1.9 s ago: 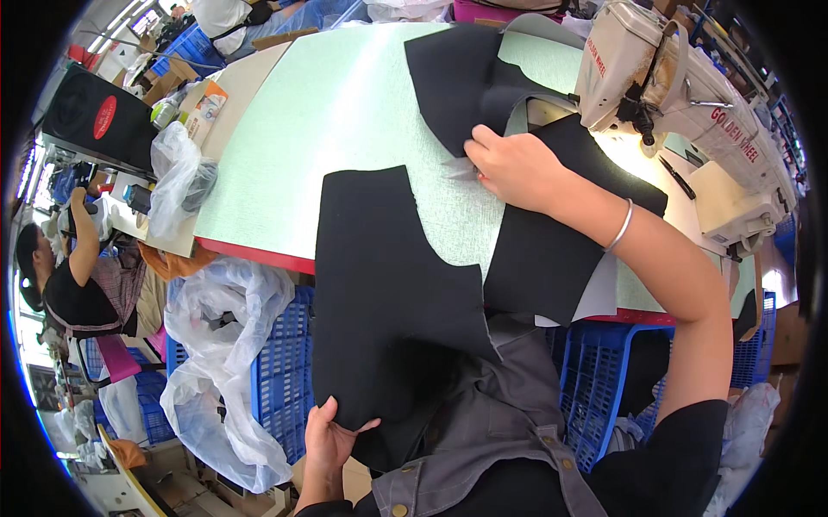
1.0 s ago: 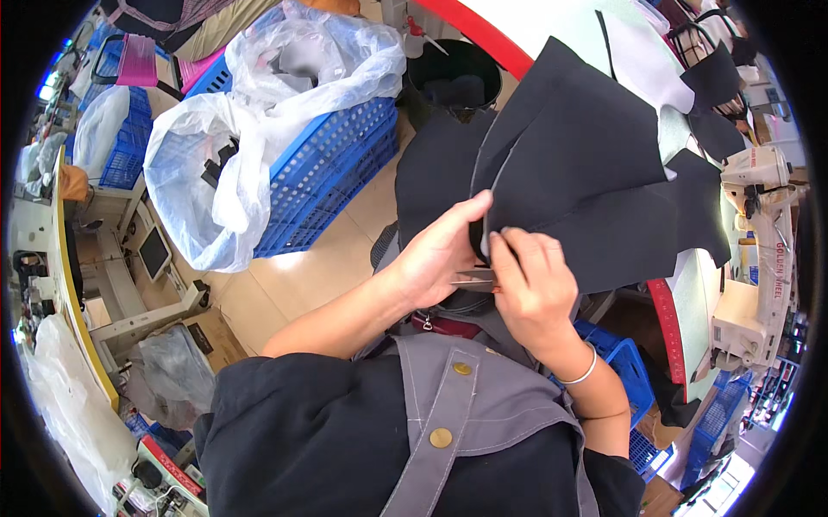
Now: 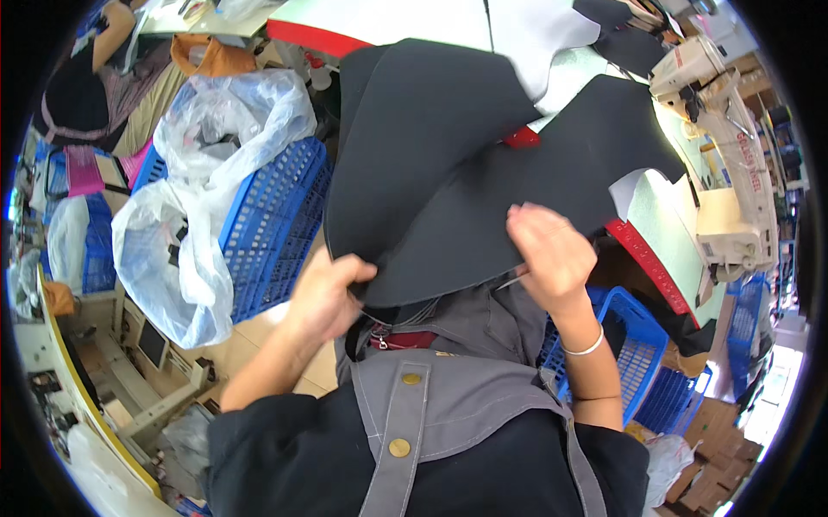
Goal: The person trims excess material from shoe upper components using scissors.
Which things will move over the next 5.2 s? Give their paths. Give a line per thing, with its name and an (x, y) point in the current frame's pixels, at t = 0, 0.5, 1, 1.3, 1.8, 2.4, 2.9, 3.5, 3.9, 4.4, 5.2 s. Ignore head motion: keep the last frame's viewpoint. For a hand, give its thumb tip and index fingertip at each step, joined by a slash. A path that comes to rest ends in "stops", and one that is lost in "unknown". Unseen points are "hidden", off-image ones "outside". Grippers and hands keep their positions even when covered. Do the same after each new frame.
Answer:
small thread snip scissors: (515, 275) (390, 193) (525, 118) (491, 118) (489, 88) (494, 71) (520, 1) (520, 88) (515, 151) (501, 239) (522, 121)
stack of black shoe uppers: (401, 213) (412, 211) (423, 217) (420, 216) (421, 218) (423, 207) (415, 200) (368, 202) (373, 202) (382, 196) (418, 210)
black shoe upper with grey lining: (453, 181) (414, 197) (424, 213) (421, 212) (422, 214) (423, 202) (414, 197) hidden hidden hidden hidden
black shoe upper with grey lining: (537, 36) (537, 36) (537, 36) (537, 36) (533, 20) (527, 5) outside (453, 181) (463, 189) (437, 185) (423, 196)
left hand: (371, 268)/(382, 228) (383, 309)/(396, 268) (372, 305)/(377, 267) (368, 307)/(375, 272) (370, 306)/(375, 268) (376, 303)/(382, 266) (394, 287)/(397, 249) (399, 257)/(404, 242) (407, 266)/(406, 247) (373, 286)/(386, 249) (376, 293)/(373, 247)
right hand: (523, 237)/(518, 221) (408, 187)/(389, 142) (536, 133)/(542, 106) (509, 126)/(513, 112) (507, 100)/(478, 76) (519, 86)/(504, 62) (547, 1)/outside (440, 288)/(431, 272) (460, 300)/(463, 295) (496, 246)/(492, 161) (530, 138)/(540, 112)

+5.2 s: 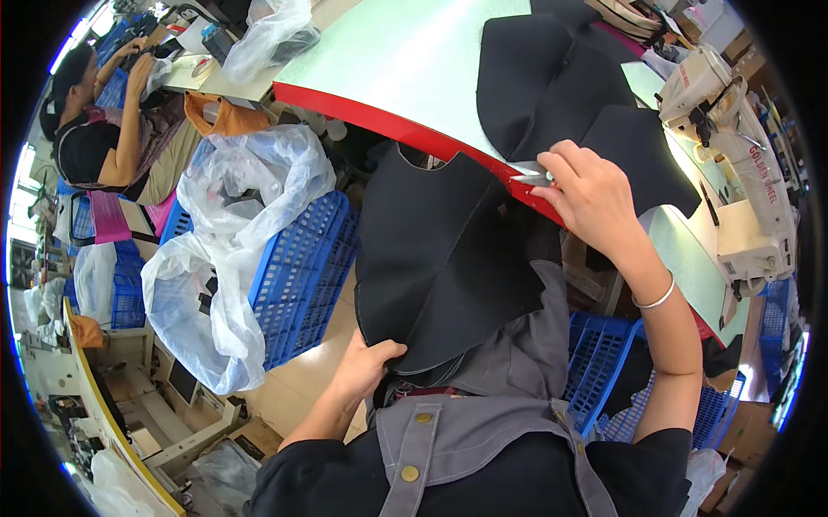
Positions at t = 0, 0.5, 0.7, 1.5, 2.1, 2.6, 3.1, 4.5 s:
small thread snip scissors: (534, 176) (519, 174) (522, 168) (509, 145) (430, 319) (459, 359) (559, 174) (418, 375)
stack of black shoe uppers: (440, 269) (439, 267) (440, 266) (431, 266) (399, 285) (431, 271) (439, 268) (391, 268)
black shoe upper with grey lining: (440, 265) (438, 263) (439, 261) (421, 269) hidden hidden hidden hidden
black shoe upper with grey lining: (546, 84) (546, 84) (546, 84) (523, 68) (376, 217) (447, 235) (440, 261) hidden
black shoe upper with grey lining: hidden hidden hidden hidden hidden (524, 85) (524, 85) (443, 226)
left hand: (402, 350)/(398, 306) (399, 359)/(397, 312) (400, 358)/(400, 311) (410, 329)/(416, 298) (373, 310)/(411, 294) (413, 354)/(405, 313) (399, 361)/(395, 314) (387, 328)/(415, 306)
right hand: (543, 191)/(551, 165) (530, 186)/(536, 167) (529, 183)/(540, 166) (509, 153)/(519, 133) (448, 294)/(442, 285) (453, 331)/(431, 306) (548, 200)/(565, 168) (430, 360)/(424, 348)

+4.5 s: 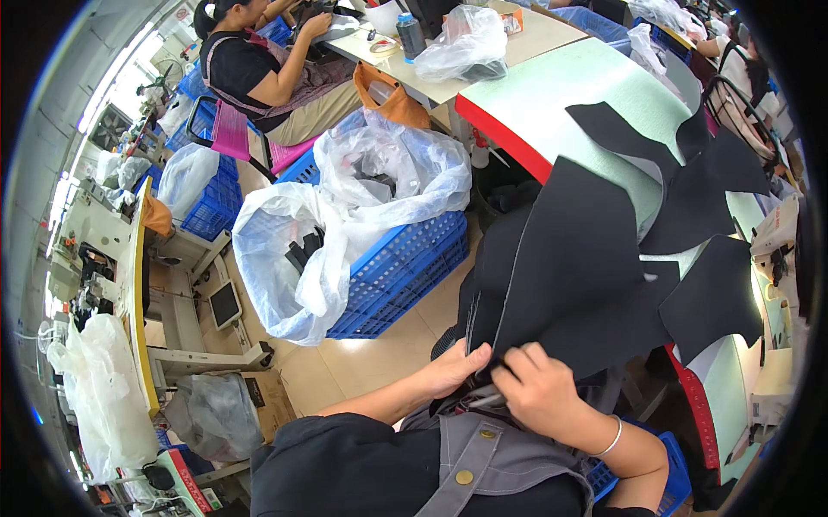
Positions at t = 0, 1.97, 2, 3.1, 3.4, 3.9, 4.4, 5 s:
small thread snip scissors: (488, 396) (646, 238) (645, 237) (505, 361) (487, 412) (511, 424) (511, 417) (511, 408)
stack of black shoe uppers: (505, 297) (545, 313) (543, 313) (499, 292) (499, 318) (497, 327) (519, 295) (535, 307)
black shoe upper with grey lining: (576, 278) (560, 311) (557, 310) hidden hidden hidden hidden hidden
black shoe upper with grey lining: (679, 187) (693, 201) (692, 199) (615, 259) (568, 306) (572, 303) (605, 340) (542, 293)
left hand: (484, 345)/(505, 339) (479, 381)/(493, 349) (482, 383)/(494, 351) (506, 392)/(512, 353) (489, 408)/(501, 386) (497, 376)/(502, 346) (472, 384)/(491, 352) (489, 350)/(509, 349)
right hand: (504, 387)/(506, 374) (642, 242)/(659, 220) (642, 243)/(659, 223) (541, 338)/(546, 320) (504, 403)/(502, 387) (527, 421)/(502, 403) (616, 365)/(622, 326) (519, 396)/(517, 380)

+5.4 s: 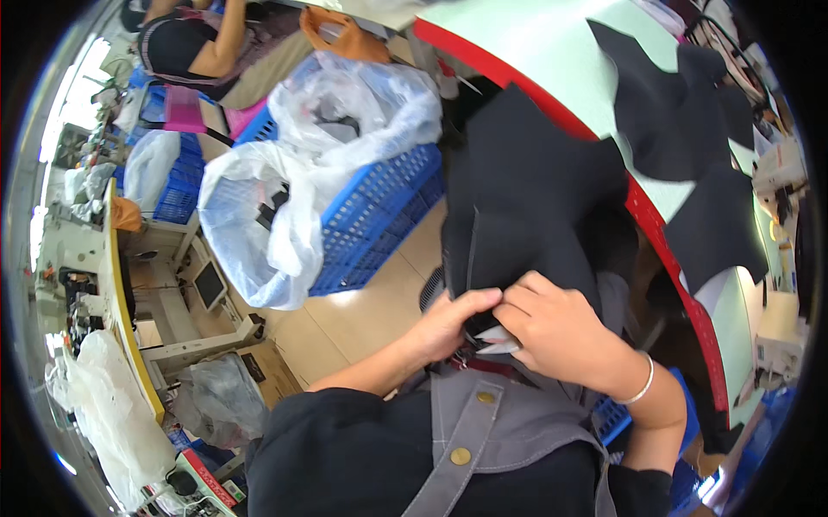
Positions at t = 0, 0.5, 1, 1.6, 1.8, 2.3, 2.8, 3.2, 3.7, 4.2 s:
small thread snip scissors: (498, 341) (476, 347) (673, 241) (625, 189) (615, 179) (633, 169) (490, 346) (495, 374) (671, 198) (621, 309)
stack of black shoe uppers: (524, 226) (528, 223) (528, 236) (530, 243) (529, 242) (527, 237) (511, 220) (519, 224) (532, 247) (527, 240)
black shoe upper with grey lining: (533, 207) (534, 207) (534, 229) (532, 240) (530, 238) (530, 234) hidden hidden hidden hidden
black shoe upper with grey lining: (666, 114) (666, 114) (666, 114) (666, 114) (666, 114) (674, 106) (560, 206) (563, 216) (555, 242) (547, 235)
left hand: (495, 292)/(505, 284) (495, 286)/(505, 286) (498, 328)/(507, 278) (477, 324)/(487, 290) (476, 323)/(482, 286) (490, 296)/(507, 284) (492, 299)/(504, 273) (495, 313)/(500, 283) (469, 328)/(479, 287) (467, 325)/(480, 288)
right hand: (514, 334)/(513, 321) (499, 339)/(503, 330) (672, 245)/(684, 217) (641, 204)/(646, 196) (628, 194)/(634, 185) (645, 170)/(644, 158) (512, 336)/(508, 326) (509, 359)/(501, 339) (670, 219)/(688, 195) (618, 328)/(621, 305)

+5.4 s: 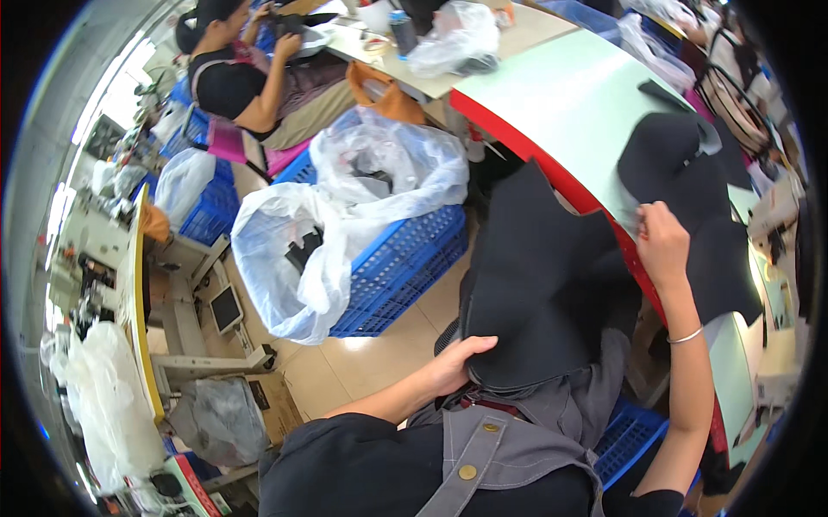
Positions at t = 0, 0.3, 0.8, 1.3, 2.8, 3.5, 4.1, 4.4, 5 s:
small thread snip scissors: (634, 220) (513, 363) (492, 413) (642, 298) (485, 396) (523, 343) (634, 236) (636, 241) (652, 234)
stack of black shoe uppers: (537, 284) (508, 276) (549, 288) (544, 290) (520, 283) (546, 280) (542, 286) (545, 289) (547, 277)
black shoe upper with grey lining: (673, 174) (580, 238) (573, 272) (555, 285) hidden hidden hidden hidden hidden
black shoe upper with grey lining: hidden hidden (680, 183) (680, 183) (580, 273) (580, 265) (575, 276) (579, 279) (561, 269)
left hand: (489, 339)/(508, 332) (482, 321)/(508, 325) (497, 353)/(502, 334) (484, 368)/(494, 333) (487, 364)/(506, 331) (495, 366)/(498, 330) (484, 367)/(490, 331) (483, 366)/(490, 331) (487, 345)/(501, 332)
right hand: (646, 220)/(644, 213) (534, 340)/(532, 330) (508, 390)/(512, 382) (641, 309)/(649, 294) (511, 381)/(515, 377) (532, 333)/(520, 298) (652, 245)/(651, 234) (648, 253)/(651, 244) (667, 239)/(668, 231)

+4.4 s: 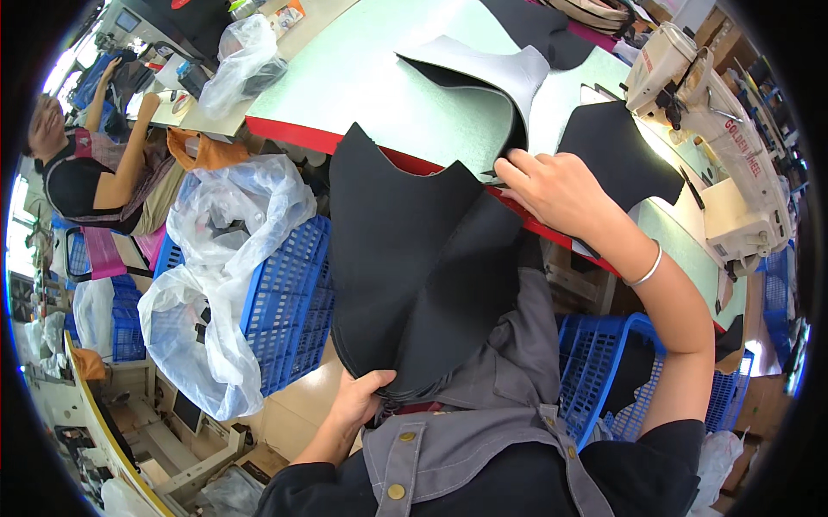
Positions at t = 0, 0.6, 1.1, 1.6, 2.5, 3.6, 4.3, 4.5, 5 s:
small thread snip scissors: (497, 178) (516, 162) (389, 406) (472, 364) (480, 188) (376, 310) (471, 282) (526, 281) (464, 169)
stack of black shoe uppers: (420, 269) (414, 258) (397, 296) (404, 290) (417, 274) (384, 279) (406, 276) (408, 271) (405, 279)
black shoe upper with grey lining: (420, 265) (394, 263) hidden hidden hidden hidden hidden hidden hidden
black shoe upper with grey lining: (492, 84) (488, 66) (356, 246) (414, 279) (420, 273) hidden hidden hidden hidden
black shoe upper with grey lining: (543, 28) (543, 28) (543, 28) (543, 28) (543, 28) (419, 146) (419, 263) (417, 258) (408, 266)
left hand: (391, 375)/(386, 335) (382, 354)/(397, 330) (369, 363)/(392, 328) (396, 361)/(388, 329) (383, 375)/(381, 336) (371, 356)/(378, 327) (382, 371)/(380, 330) (382, 373)/(381, 330) (375, 375)/(369, 327)
right hand: (518, 185)/(517, 175) (537, 160)/(533, 151) (409, 391)/(415, 386) (482, 350)/(480, 306) (491, 195)/(498, 179) (405, 269)/(407, 253) (484, 288)/(487, 267) (517, 302)/(509, 252) (488, 178)/(484, 169)

